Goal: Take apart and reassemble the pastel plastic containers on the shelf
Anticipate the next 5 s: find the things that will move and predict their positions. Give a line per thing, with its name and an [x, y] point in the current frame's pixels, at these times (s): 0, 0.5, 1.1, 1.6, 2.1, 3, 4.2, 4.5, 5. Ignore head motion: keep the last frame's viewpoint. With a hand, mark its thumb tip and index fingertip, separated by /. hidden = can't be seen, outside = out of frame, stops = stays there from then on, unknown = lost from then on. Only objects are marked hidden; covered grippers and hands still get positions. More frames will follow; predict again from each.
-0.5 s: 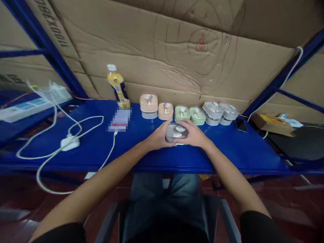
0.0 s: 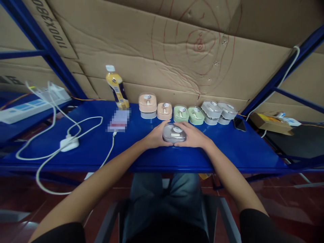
grey plastic container: [174, 134] [196, 103] [198, 108] stops
peach plastic container: [165, 111] [165, 111] [165, 111] [165, 122] [168, 130] [172, 124] [173, 133] [164, 129] [168, 112]
left hand: [173, 145]/[172, 122] [171, 133]/[169, 120] [168, 130]/[169, 122] [154, 120]/[157, 117] [171, 135]/[169, 120] [166, 130]/[168, 127] [173, 145]/[172, 123] [164, 141]/[155, 128] [168, 120]/[163, 112]
right hand: [173, 146]/[171, 124] [192, 107]/[203, 100] [172, 114]/[174, 103] [158, 129]/[165, 122] [167, 142]/[165, 121] [189, 124]/[192, 113] [171, 146]/[170, 123] [169, 137]/[170, 123] [177, 125]/[178, 117]

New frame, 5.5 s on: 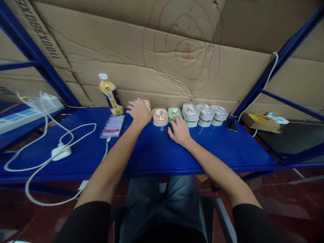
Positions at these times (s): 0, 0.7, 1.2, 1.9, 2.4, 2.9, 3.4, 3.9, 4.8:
peach plastic container: [145, 105] [172, 135] [173, 136] [172, 133] [176, 136] [172, 125] [175, 108] stops
grey plastic container: [142, 117] [142, 117] [142, 117] [142, 117] [142, 117] [142, 117] [142, 117] [148, 114] [168, 141]
left hand: [155, 109]/[137, 99] [167, 147]/[174, 125] [169, 145]/[176, 134] [168, 140]/[170, 125] [172, 148]/[174, 124] [170, 135]/[166, 116] [181, 112]/[169, 103] [151, 108]/[139, 101] [161, 153]/[169, 134]
right hand: [168, 128]/[168, 123] [169, 148]/[168, 122] [185, 125]/[183, 122] [186, 125]/[185, 119] [172, 146]/[170, 128] [188, 120]/[182, 117] [199, 113]/[192, 117] [197, 114]/[189, 117] [171, 151]/[168, 126]

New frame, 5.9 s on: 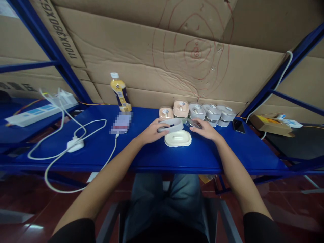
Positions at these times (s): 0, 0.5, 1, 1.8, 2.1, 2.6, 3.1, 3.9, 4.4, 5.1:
grey plastic container: [197, 111] [197, 111] [197, 111] [197, 111] [195, 112] [177, 109] stops
peach plastic container: [166, 113] [166, 113] [166, 113] [166, 113] [166, 120] [147, 118] stops
peach plastic container: [181, 109] [181, 109] [181, 109] [181, 109] [180, 108] [161, 107] stops
grey plastic container: [171, 126] [180, 136] [175, 127] [166, 108] [164, 108] [145, 106] stops
green plastic container: [184, 119] [184, 119] [184, 119] [184, 119] [180, 120] [161, 118] stops
green plastic container: [196, 123] [196, 123] [196, 123] [196, 123] [194, 122] [176, 121] stops
grey plastic container: [212, 112] [212, 112] [212, 112] [212, 112] [210, 112] [192, 111] stops
grey plastic container: [212, 123] [212, 123] [212, 123] [212, 123] [209, 123] [191, 122] stops
grey plastic container: [226, 113] [226, 113] [226, 113] [225, 113] [223, 113] [206, 111] [206, 111] [176, 135] [179, 136] [164, 126]
grey plastic container: [223, 123] [223, 123] [223, 123] [223, 123] [221, 122] [204, 121] [204, 117] stops
left hand: [169, 132]/[171, 127] [179, 148]/[177, 123] [174, 136]/[171, 117] [170, 108]/[162, 103] [167, 108]/[161, 104] [147, 104]/[143, 102] [141, 102]/[135, 101] [173, 145]/[175, 123] [174, 147]/[177, 123] [163, 130]/[160, 130]
right hand: [189, 128]/[190, 121] [179, 146]/[176, 127] [186, 130]/[184, 118] [239, 109]/[231, 108] [231, 109]/[227, 111] [208, 110]/[211, 110] [202, 118]/[213, 108] [184, 146]/[177, 126] [179, 140]/[179, 124] [194, 135]/[192, 125]

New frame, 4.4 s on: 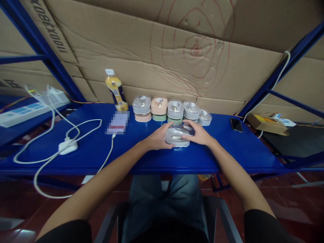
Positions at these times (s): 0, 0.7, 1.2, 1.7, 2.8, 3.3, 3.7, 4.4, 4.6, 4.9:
grey plastic container: [178, 136] [163, 126] [170, 129] [178, 136] [223, 130] [215, 118] stops
grey plastic container: [205, 117] [205, 117] [205, 117] [205, 117] [205, 117] [205, 117] [206, 116] [205, 132] [187, 137] [176, 136]
left hand: [174, 146]/[176, 123] [162, 130]/[159, 130] [169, 138]/[167, 123] [177, 150]/[175, 122] [175, 142]/[177, 135] [174, 143]/[177, 140] [174, 143]/[175, 139] [176, 143]/[176, 137] [178, 148]/[174, 126] [176, 150]/[173, 123]
right hand: [179, 140]/[179, 123] [193, 134]/[191, 125] [192, 132]/[191, 120] [176, 148]/[172, 128] [219, 134]/[230, 126] [209, 122]/[221, 115] [201, 127]/[200, 115] [199, 135]/[204, 126] [187, 145]/[186, 129] [175, 148]/[172, 126]

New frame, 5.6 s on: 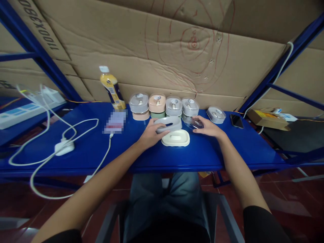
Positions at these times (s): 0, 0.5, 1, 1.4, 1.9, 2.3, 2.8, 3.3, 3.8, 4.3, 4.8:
grey plastic container: [190, 107] [190, 107] [190, 107] [190, 107] [190, 107] [190, 107] [190, 107] [189, 106] [182, 127] [174, 135] [173, 129]
grey plastic container: [169, 124] [165, 125] [178, 135] [177, 136] [177, 136] [201, 133] [204, 113] stops
left hand: [168, 132]/[167, 128] [165, 132]/[161, 128] [175, 150]/[173, 124] [177, 149]/[173, 123] [176, 148]/[172, 124] [172, 139]/[171, 125] [172, 139]/[172, 127] [172, 139]/[171, 128] [172, 134]/[168, 119] [173, 146]/[172, 123] [170, 135]/[170, 133]
right hand: [192, 131]/[190, 119] [192, 137]/[189, 122] [180, 146]/[174, 125] [177, 148]/[169, 129] [177, 147]/[172, 127] [200, 144]/[206, 129] [211, 120]/[211, 116] [185, 110]/[195, 103] [191, 134]/[185, 119] [174, 147]/[171, 125] [192, 128]/[192, 119]

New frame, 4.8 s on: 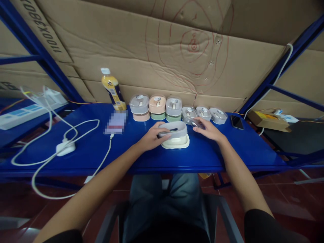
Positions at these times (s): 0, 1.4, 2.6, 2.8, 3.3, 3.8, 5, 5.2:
grey plastic container: [173, 130] [178, 137] [219, 108] stops
grey plastic container: [189, 114] [189, 114] [189, 114] [189, 114] [187, 118] [178, 136] [164, 127] [168, 130]
left hand: [170, 136]/[170, 134] [177, 151]/[175, 124] [174, 139]/[171, 124] [174, 139]/[172, 125] [174, 139]/[173, 126] [177, 149]/[172, 122] [163, 134]/[163, 128] [167, 138]/[167, 123]
right hand: [192, 129]/[192, 120] [176, 148]/[171, 129] [215, 110]/[232, 104] [207, 112]/[213, 104] [190, 128]/[189, 117] [180, 148]/[179, 126] [192, 139]/[192, 124] [192, 134]/[194, 119]

